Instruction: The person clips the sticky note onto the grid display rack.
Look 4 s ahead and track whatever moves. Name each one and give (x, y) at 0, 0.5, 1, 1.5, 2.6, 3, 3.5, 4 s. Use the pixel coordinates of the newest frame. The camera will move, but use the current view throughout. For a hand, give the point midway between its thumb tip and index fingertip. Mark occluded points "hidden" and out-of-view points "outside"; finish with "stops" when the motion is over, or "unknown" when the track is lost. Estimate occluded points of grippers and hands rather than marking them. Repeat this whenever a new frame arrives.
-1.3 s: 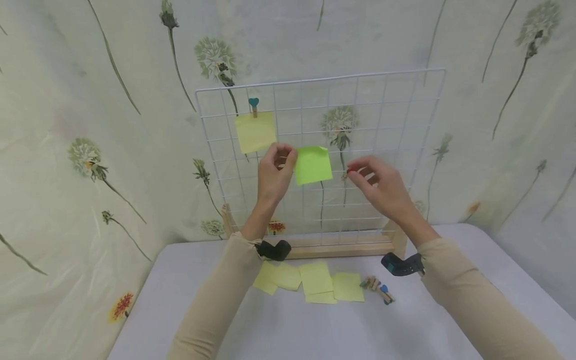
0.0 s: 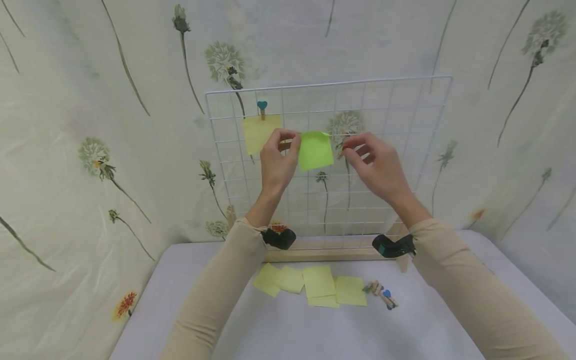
bright green sticky note: (316, 150) (316, 146) (310, 144) (311, 139) (315, 133) stops
wooden clip with red heart: (343, 151) (339, 141) (329, 127) (319, 115) (314, 107) stops
left hand: (308, 138) (309, 134) (305, 129) (306, 125) (306, 120) stops
right hand: (354, 149) (352, 139) (341, 125) (330, 113) (325, 104) stops

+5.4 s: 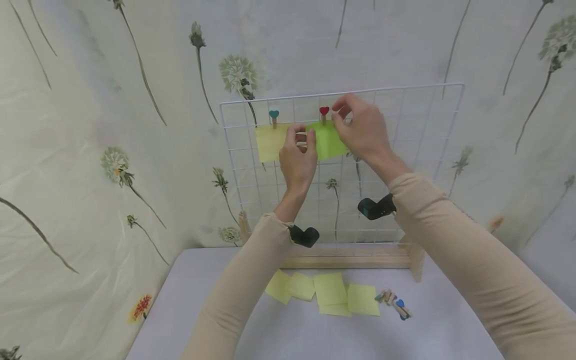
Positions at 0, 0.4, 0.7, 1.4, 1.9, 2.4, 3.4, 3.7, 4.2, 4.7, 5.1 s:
left hand: (321, 132) (323, 135) (325, 138) (324, 147) (323, 157) (322, 161) (308, 187) (307, 195) (300, 212) (293, 223) (293, 231)
right hand: (344, 115) (349, 131) (351, 142) (355, 158) (361, 171) (366, 182) (381, 209) (385, 216) (390, 227) (394, 241) (397, 250)

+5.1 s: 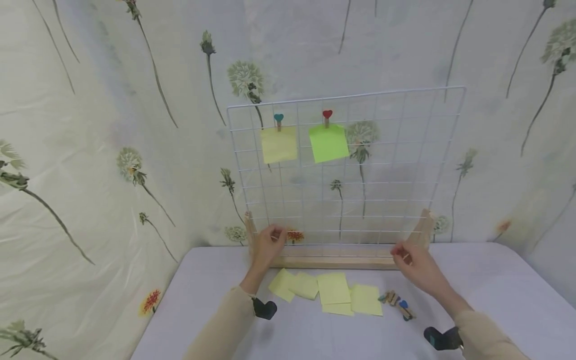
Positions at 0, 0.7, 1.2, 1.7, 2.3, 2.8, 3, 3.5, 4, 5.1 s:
pale yellow sticky note: (283, 285) (283, 285) (283, 285) (283, 285) (283, 285) (284, 281) (284, 280) (284, 280) (282, 276) (260, 267)
left hand: (297, 230) (289, 248) (286, 260) (280, 269) (286, 271) (287, 275) (287, 276) (285, 276) (283, 272) (260, 261)
right hand: (400, 251) (401, 272) (408, 282) (412, 283) (416, 283) (414, 286) (408, 289) (407, 292) (411, 290) (406, 294)

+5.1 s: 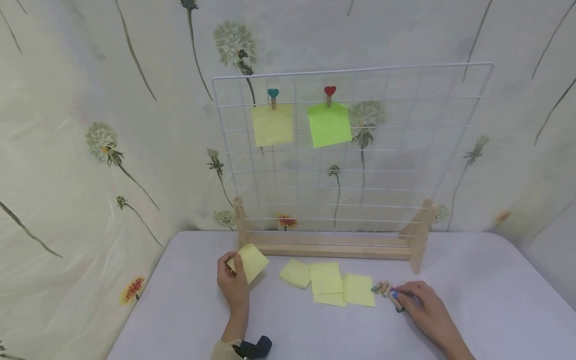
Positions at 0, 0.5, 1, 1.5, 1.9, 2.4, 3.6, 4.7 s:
pale yellow sticky note: (249, 263) (251, 264) (250, 264) (255, 267) (262, 266) (287, 266) (320, 242) (335, 224)
wooden clip with blue heart: (397, 296) (398, 295) (406, 289) (400, 290) (401, 292) (400, 291) (402, 271) (397, 237)
left hand: (251, 251) (252, 251) (252, 252) (257, 253) (265, 252) (292, 250) (321, 225) (335, 207)
right hand: (401, 286) (404, 286) (415, 281) (407, 285) (407, 286) (408, 283) (413, 266) (407, 236)

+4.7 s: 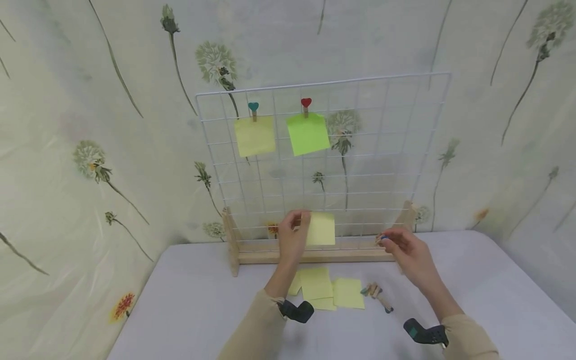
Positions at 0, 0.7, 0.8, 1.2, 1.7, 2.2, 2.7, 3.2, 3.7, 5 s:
pale yellow sticky note: (320, 228) (334, 219) (336, 216) (341, 207) (345, 197) (349, 189) (353, 182) (356, 176) (358, 169) (359, 158)
wooden clip with blue heart: (382, 238) (381, 228) (383, 226) (382, 221) (385, 210) (387, 204) (386, 199) (384, 190) (387, 180) (376, 158)
left hand: (320, 211) (333, 201) (334, 198) (340, 190) (343, 181) (346, 173) (349, 166) (350, 159) (352, 152) (352, 142)
right hand: (390, 236) (389, 226) (390, 223) (391, 220) (393, 208) (394, 202) (395, 197) (396, 188) (398, 180) (388, 155)

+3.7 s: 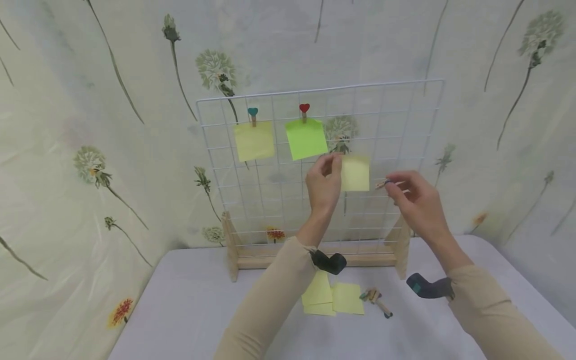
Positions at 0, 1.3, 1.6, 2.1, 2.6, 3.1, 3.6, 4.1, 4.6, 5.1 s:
pale yellow sticky note: (356, 173) (357, 162) stops
wooden clip with blue heart: (383, 184) (373, 162) (370, 156) (367, 144) (363, 138) (361, 136) stops
left hand: (349, 156) (349, 146) stops
right hand: (394, 183) (384, 159) (380, 153) (378, 142) (376, 134) (370, 131) (369, 131) (368, 132) (368, 129) (373, 137)

